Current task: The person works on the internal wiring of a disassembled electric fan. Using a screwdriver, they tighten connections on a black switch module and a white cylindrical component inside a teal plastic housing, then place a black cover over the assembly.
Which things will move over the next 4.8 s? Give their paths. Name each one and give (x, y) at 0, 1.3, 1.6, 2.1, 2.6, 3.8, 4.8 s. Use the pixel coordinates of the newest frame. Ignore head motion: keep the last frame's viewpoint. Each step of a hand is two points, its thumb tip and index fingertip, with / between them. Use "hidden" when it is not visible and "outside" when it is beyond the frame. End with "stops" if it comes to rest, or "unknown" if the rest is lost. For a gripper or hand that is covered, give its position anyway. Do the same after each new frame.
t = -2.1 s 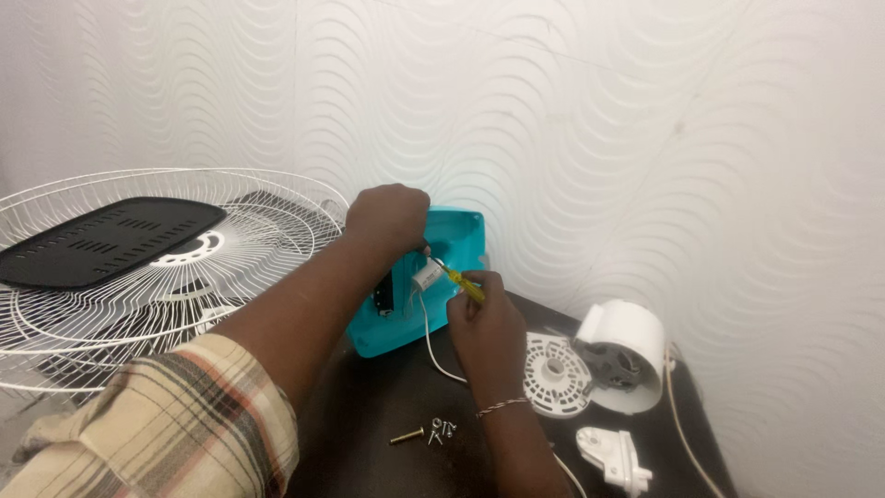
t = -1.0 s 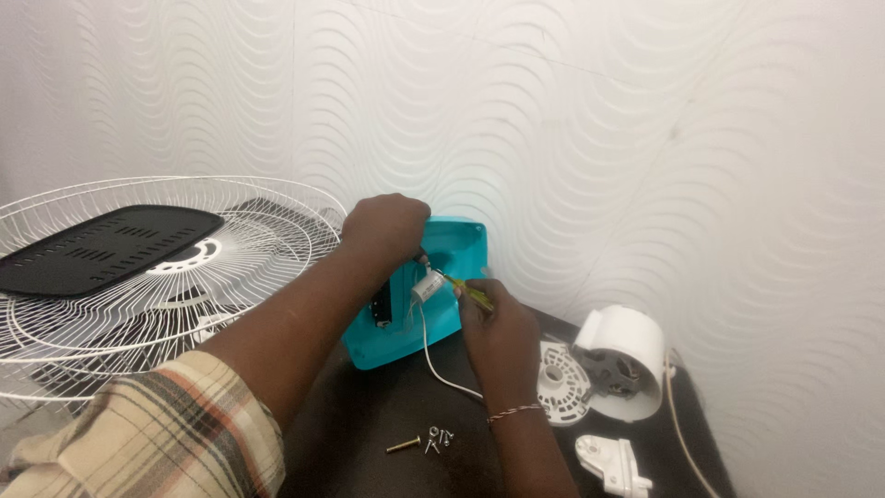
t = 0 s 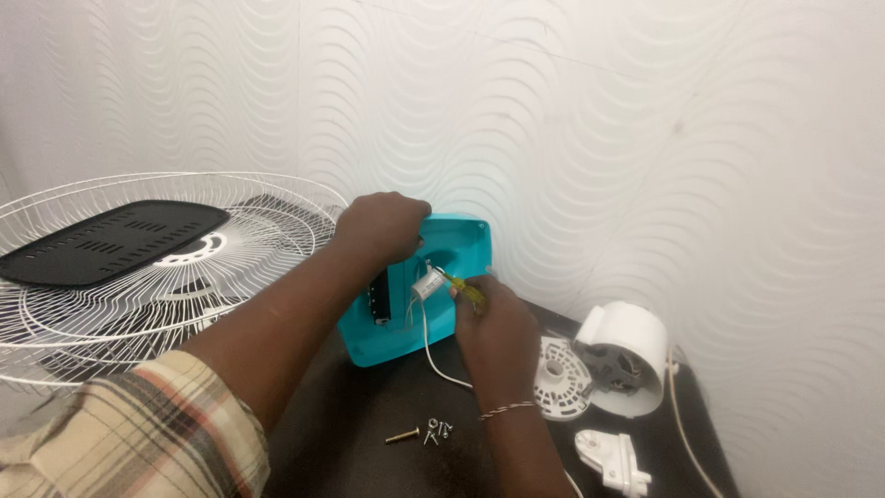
yellow-handled screwdriver: (462, 286) (453, 294) (452, 296) (496, 304) (487, 316) hidden hidden
white electrical cord with wire ends: (425, 332) (425, 332) (425, 332) (425, 332) (425, 332) (422, 320) (414, 311)
left hand: (414, 241)/(415, 223) (412, 247)/(424, 216) (413, 251)/(424, 218) (417, 238)/(423, 199) (369, 306)/(326, 245) (362, 321)/(373, 294) (391, 314)/(385, 303)
right hand: (456, 288)/(470, 286) (454, 291)/(457, 298) (460, 297)/(444, 308) (494, 303)/(514, 292) (484, 323)/(495, 312) (407, 313)/(419, 320) (426, 299)/(422, 304)

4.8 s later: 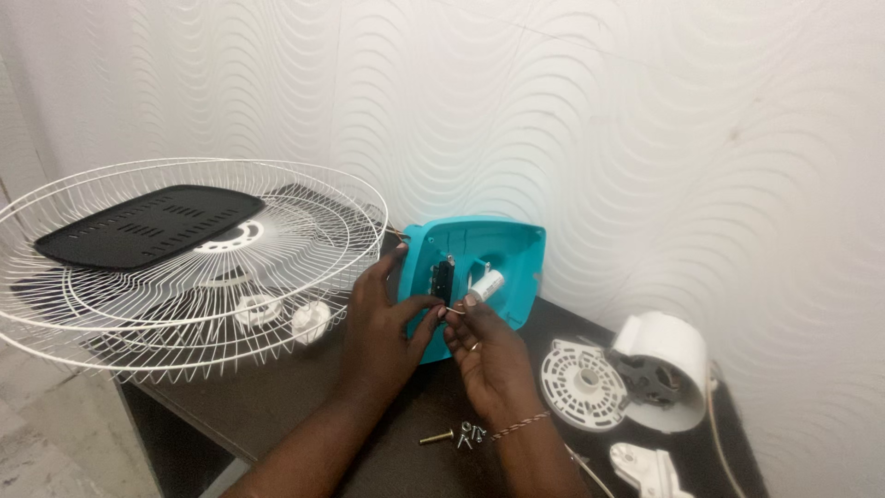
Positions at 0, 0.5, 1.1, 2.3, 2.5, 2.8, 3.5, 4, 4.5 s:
left hand: (441, 314)/(434, 302) (439, 319)/(435, 307) (437, 313)/(425, 302) (430, 305)/(427, 285) (430, 305)/(425, 286) (436, 309)/(435, 292) stops
right hand: (473, 300)/(468, 305) (465, 301)/(458, 292) (443, 312)/(446, 300) (445, 304)/(454, 300) (447, 304)/(456, 299) (448, 300)/(458, 298) (446, 303)/(456, 298) stops

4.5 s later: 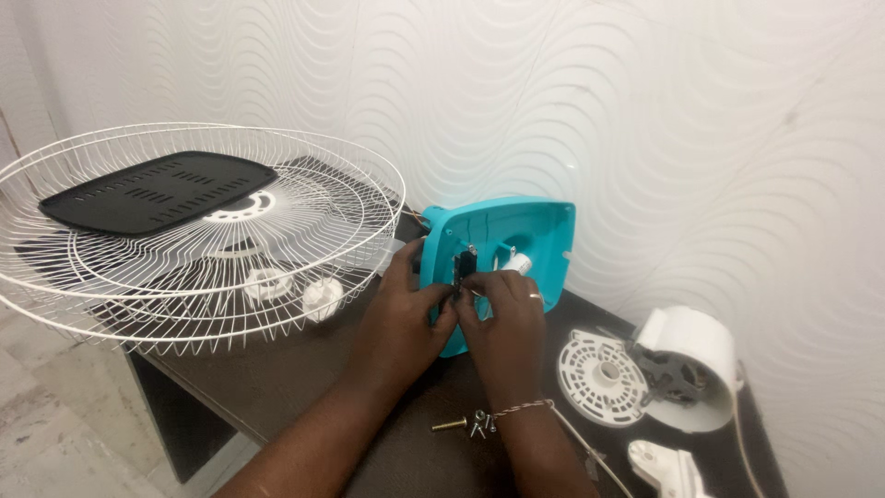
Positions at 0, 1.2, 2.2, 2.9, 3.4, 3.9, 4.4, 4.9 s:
left hand: (455, 303)/(454, 287) (453, 292)/(446, 272) (459, 294)/(454, 287) (458, 293)/(450, 279) (446, 291)/(443, 262) (450, 292)/(441, 267) (448, 293)/(441, 270) (451, 293)/(444, 276)
right hand: (462, 292)/(469, 285) (463, 291)/(469, 285) (469, 290)/(470, 290) (467, 291)/(490, 272) (466, 289)/(495, 278) (466, 284)/(497, 268) (461, 286)/(487, 262) (461, 283)/(489, 261)

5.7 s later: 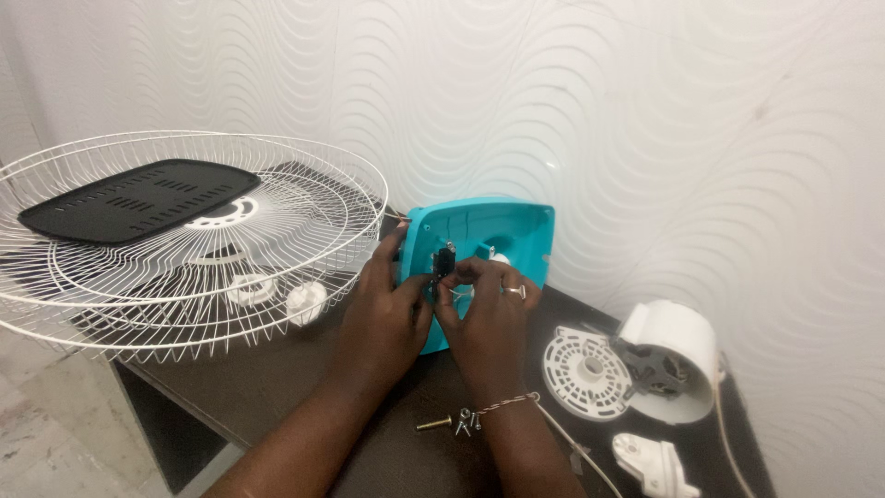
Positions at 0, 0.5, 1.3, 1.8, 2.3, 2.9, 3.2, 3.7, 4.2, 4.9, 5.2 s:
right hand: (442, 286)/(464, 265) (442, 287)/(456, 263) (454, 280)/(469, 257) (462, 278)/(472, 259) (458, 281)/(467, 257) (456, 281)/(472, 255) (451, 280)/(477, 253) (443, 283)/(470, 259) (439, 286)/(465, 262) (442, 289)/(462, 259) (442, 290)/(447, 282)

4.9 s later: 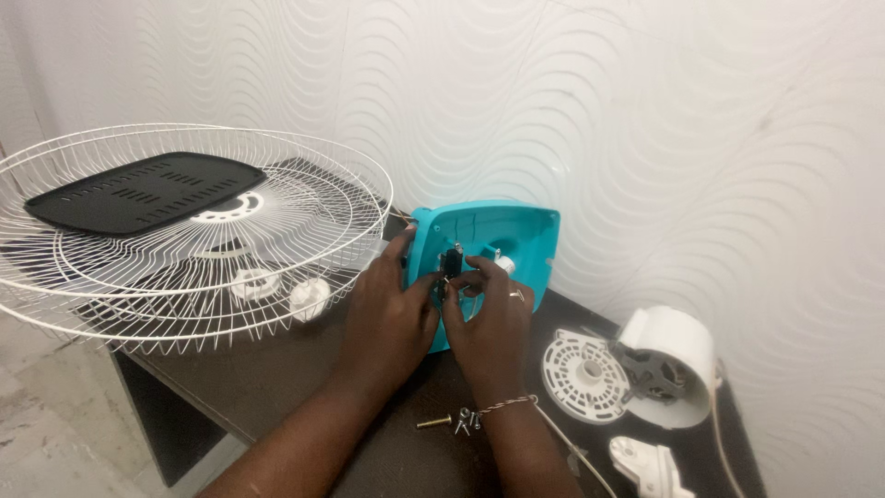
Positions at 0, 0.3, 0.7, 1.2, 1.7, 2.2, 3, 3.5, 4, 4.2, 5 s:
right hand: (448, 289)/(469, 260) (448, 290)/(453, 282) (451, 294)/(457, 289) (450, 290)/(455, 285) (445, 295)/(453, 288) (450, 291)/(457, 287) (446, 287)/(454, 287) stops

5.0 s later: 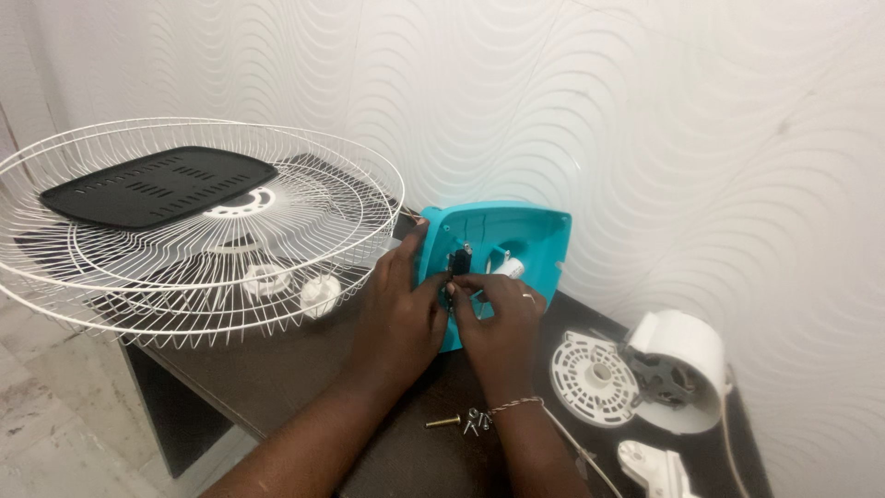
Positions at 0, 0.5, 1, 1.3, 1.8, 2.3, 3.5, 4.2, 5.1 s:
white electrical cord with wire ends: (474, 295) (469, 294) (466, 293) (466, 294) (468, 292) (470, 292) (474, 295) (481, 313) (475, 301)
left hand: (447, 299)/(445, 276) (440, 296)/(438, 275) (439, 293)/(436, 274) (438, 292)/(427, 283) (437, 297)/(434, 283) (437, 301)/(437, 288) (438, 300)/(443, 285) (434, 307)/(436, 285) (436, 303)/(437, 290)
right hand: (450, 288)/(459, 287) (448, 289)/(452, 283) (446, 288)/(452, 281) (444, 291)/(450, 281) (445, 289)/(451, 280) (448, 289)/(455, 281) (455, 293)/(459, 280) (534, 290)/(533, 283) (464, 301)/(467, 308)

